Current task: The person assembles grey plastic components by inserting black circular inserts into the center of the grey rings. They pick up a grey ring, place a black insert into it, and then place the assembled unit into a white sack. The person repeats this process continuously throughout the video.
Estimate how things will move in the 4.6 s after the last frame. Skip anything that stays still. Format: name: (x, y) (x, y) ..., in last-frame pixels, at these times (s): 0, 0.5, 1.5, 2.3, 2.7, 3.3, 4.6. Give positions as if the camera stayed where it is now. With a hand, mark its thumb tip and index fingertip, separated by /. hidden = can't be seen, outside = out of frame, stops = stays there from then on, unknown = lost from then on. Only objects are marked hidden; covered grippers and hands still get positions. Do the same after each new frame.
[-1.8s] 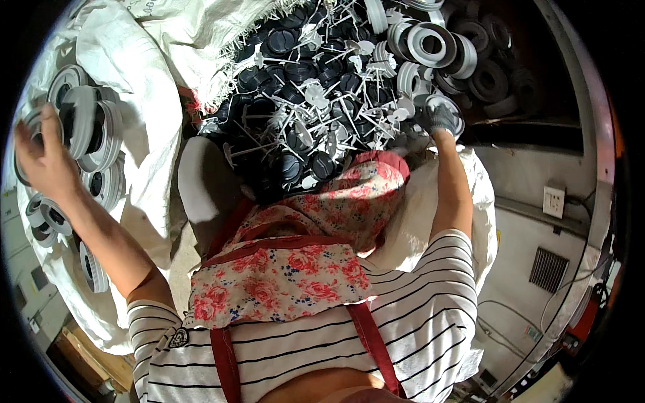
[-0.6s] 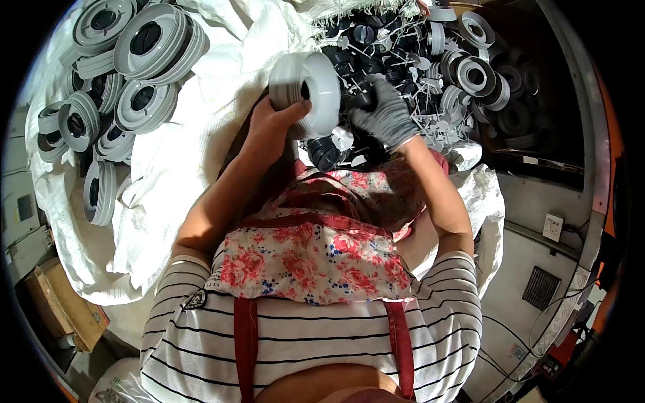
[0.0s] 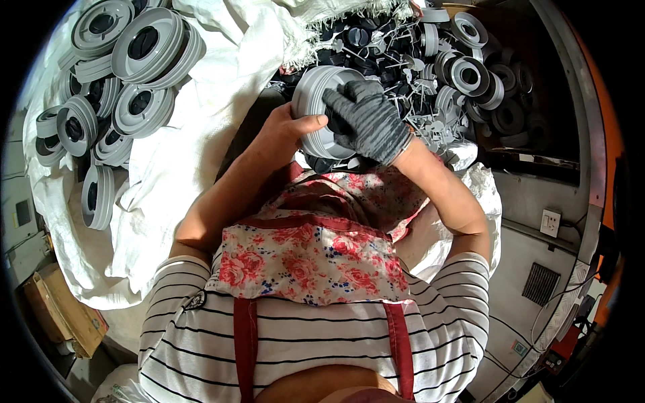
grey plastic ring: (328, 111) (327, 115) (321, 104) (75, 62) (71, 107) stops
left hand: (322, 117)/(329, 110) (326, 118)/(331, 113) (340, 118)/(329, 102) (181, 0)/outside (513, 60)/(528, 115) (549, 107)/(558, 166) (475, 45)/(473, 44)
right hand: (340, 134)/(327, 93) (334, 133)/(338, 91) (334, 126)/(345, 105) (453, 79)/(478, 75) (484, 86)/(500, 89) (485, 87)/(497, 101) (493, 87)/(502, 86)

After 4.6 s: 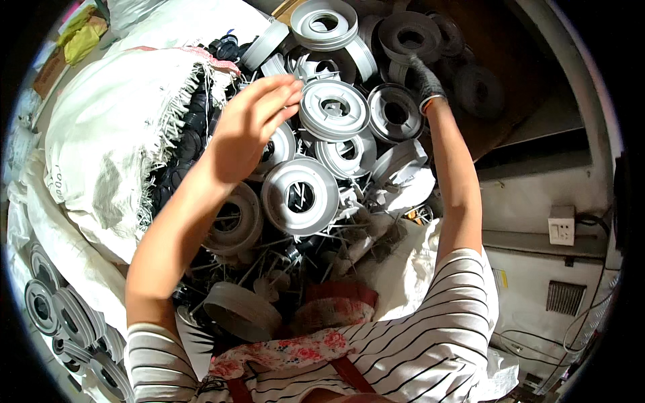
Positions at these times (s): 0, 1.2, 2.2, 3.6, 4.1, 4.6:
grey plastic ring: hidden hidden hidden (166, 240) (127, 297) (135, 313)
white woven sack: (86, 277) (86, 277) (95, 368) outside stops
left hand: (284, 95)/(296, 79) (183, 111)/(197, 157) (69, 282)/(56, 274) (139, 313)/(120, 297) (149, 346)/(125, 325) (153, 353)/(145, 345)
right hand: (404, 73)/(417, 61) (286, 147)/(272, 159) (44, 221)/(48, 200) (168, 234)/(180, 201) (202, 329)/(198, 307) (204, 302)/(204, 289)

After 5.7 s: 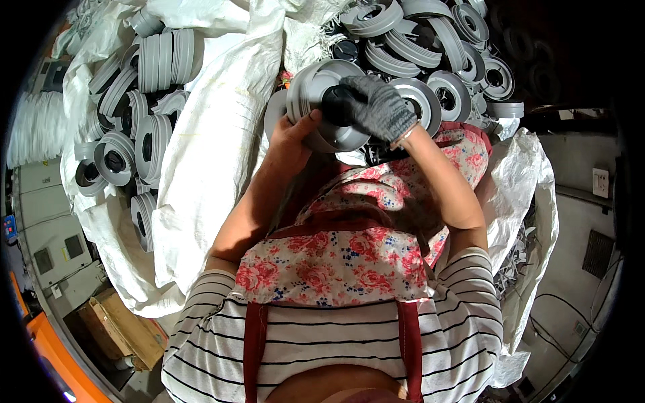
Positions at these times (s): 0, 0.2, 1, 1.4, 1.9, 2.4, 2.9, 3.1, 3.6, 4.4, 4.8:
grey plastic ring: (328, 105) (330, 111) (234, 43) (116, 151) stops
black circular insert: (339, 105) (343, 109) (183, 128) (115, 150) (115, 150) (115, 150) (115, 150) (115, 150) (115, 150) hidden hidden
grey plastic ring: (411, 107) (411, 107) (393, 112) (366, 104) (308, 108) (339, 109) (348, 129) (345, 121) (252, 38) (149, 110) (149, 110)
black circular insert: hidden hidden hidden hidden (358, 82) (353, 106) (352, 129) (354, 120) hidden hidden hidden
grey plastic ring: hidden hidden hidden hidden (391, 59) (391, 59) (391, 59) (391, 59) (391, 59) (310, 93) (308, 97)
left hand: (314, 112)/(324, 106) (322, 120)/(329, 118) (282, 66)/(228, 34) (328, 102)/(332, 92) (317, 110)/(318, 107) (335, 117)/(340, 112) (332, 121)/(339, 123) (337, 122)/(341, 120) (282, 75)/(246, 40) (309, 93)/(315, 92) (313, 99)/(316, 97)
right hand: (338, 107)/(346, 84) (338, 129)/(346, 85) (385, 101)/(387, 83) (396, 84)/(401, 80) (360, 90)/(359, 64) (350, 126)/(352, 85) (358, 137)/(342, 123) (357, 135)/(345, 111) (337, 62)/(346, 75) (345, 55)/(341, 41) (343, 70)/(343, 42)

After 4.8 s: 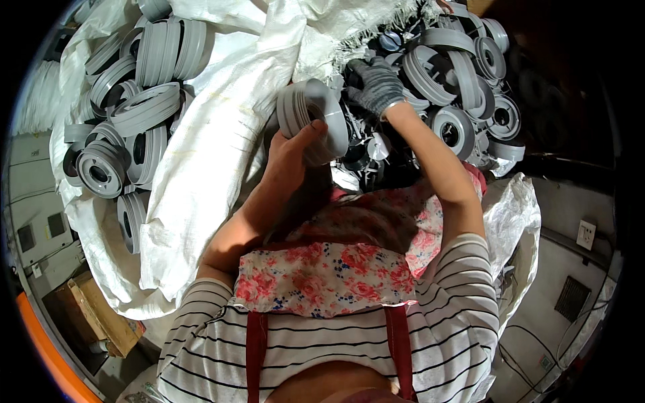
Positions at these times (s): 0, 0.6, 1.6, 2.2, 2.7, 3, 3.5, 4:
grey plastic ring: (312, 121) (346, 142) (213, 33) (147, 119) stops
black circular insert: (355, 78) (356, 144) hidden hidden hidden hidden hidden hidden
grey plastic ring: hidden (429, 86) (429, 86) (391, 73) (322, 31) (301, 66) (322, 95) (350, 128)
black circular insert: hidden hidden hidden hidden hidden (344, 117) (412, 88) (363, 129)
left hand: (318, 126)/(321, 122) (337, 147)/(339, 143) (253, 42)/(206, 19) (391, 77)/(395, 79) (357, 46)/(327, 14) (322, 79)/(312, 72) (346, 120)/(327, 106) (339, 132)/(346, 125)
right hand: (351, 91)/(356, 61) (355, 160)/(350, 129) (364, 86)/(380, 81) (374, 122)/(383, 110) (329, 128)/(330, 111) (342, 131)/(352, 100) (405, 91)/(422, 89) (359, 144)/(369, 107)

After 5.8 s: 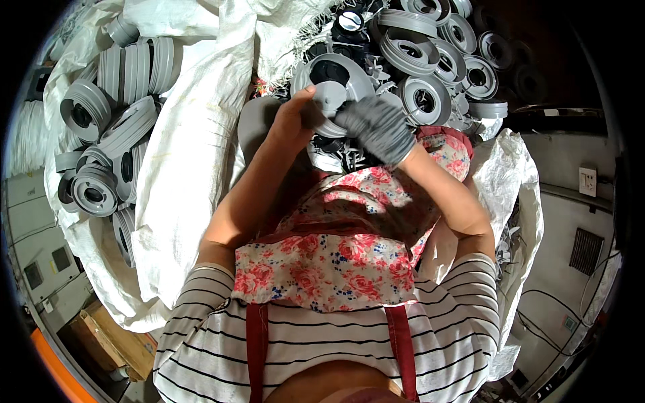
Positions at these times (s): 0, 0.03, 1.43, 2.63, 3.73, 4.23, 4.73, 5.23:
grey plastic ring: (331, 93) (330, 92) (332, 109) (321, 125) (142, 33) (158, 63) stops
black circular insert: hidden hidden (344, 102) (334, 124) hidden (158, 63) stops
grey plastic ring: (409, 50) (409, 50) (409, 50) (409, 50) (406, 51) (320, 83) (264, 73) (304, 88)
left hand: (311, 86)/(328, 85) (312, 84)/(328, 83) (313, 104)/(327, 105) (315, 117)/(318, 122) (179, 33)/(103, 39) (295, 77)/(310, 79) (282, 94)/(276, 88) (296, 96)/(308, 90)
right hand: (346, 122)/(349, 109) (347, 118)/(350, 103) (357, 93)/(357, 77) (333, 140)/(322, 110) (359, 65)/(370, 50) (334, 115)/(326, 93) (348, 71)/(353, 61) (325, 115)/(328, 81)

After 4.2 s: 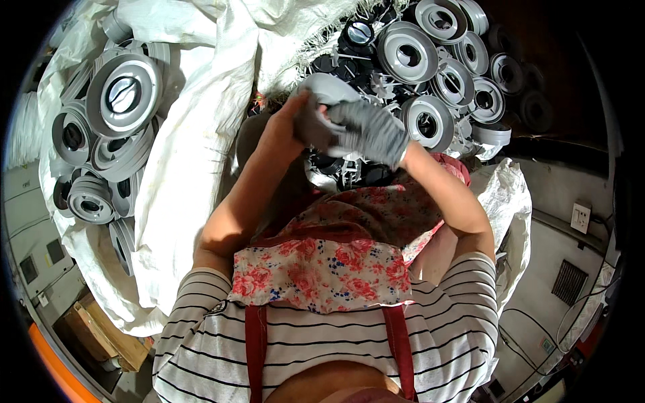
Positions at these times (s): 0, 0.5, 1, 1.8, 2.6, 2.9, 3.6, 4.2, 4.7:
grey plastic ring: (328, 113) (271, 109) (314, 134) (313, 152) (301, 129) (281, 93) hidden hidden hidden
black circular insert: hidden hidden (329, 116) (326, 139) (328, 117) (313, 104) hidden hidden hidden
grey plastic ring: hidden hidden hidden hidden hidden (330, 153) (325, 104) (290, 107) (316, 119)
black circular insert: hidden hidden hidden hidden hidden hidden hidden (356, 72) (332, 115)
left hand: (301, 96)/(316, 98) (287, 121)/(281, 110) (302, 127)/(314, 118) (298, 130)/(313, 130) (315, 139)/(306, 120) (296, 128)/(277, 97) (308, 96)/(318, 98) (290, 108)/(294, 101) (313, 132)/(316, 128)
right hand: (338, 141)/(332, 116) (355, 84)/(360, 73) (330, 146)/(336, 108) (325, 156)/(313, 121) (315, 137)/(331, 130) (318, 125)/(323, 130) (331, 117)/(336, 91) (365, 77)/(367, 63) (326, 136)/(331, 89)

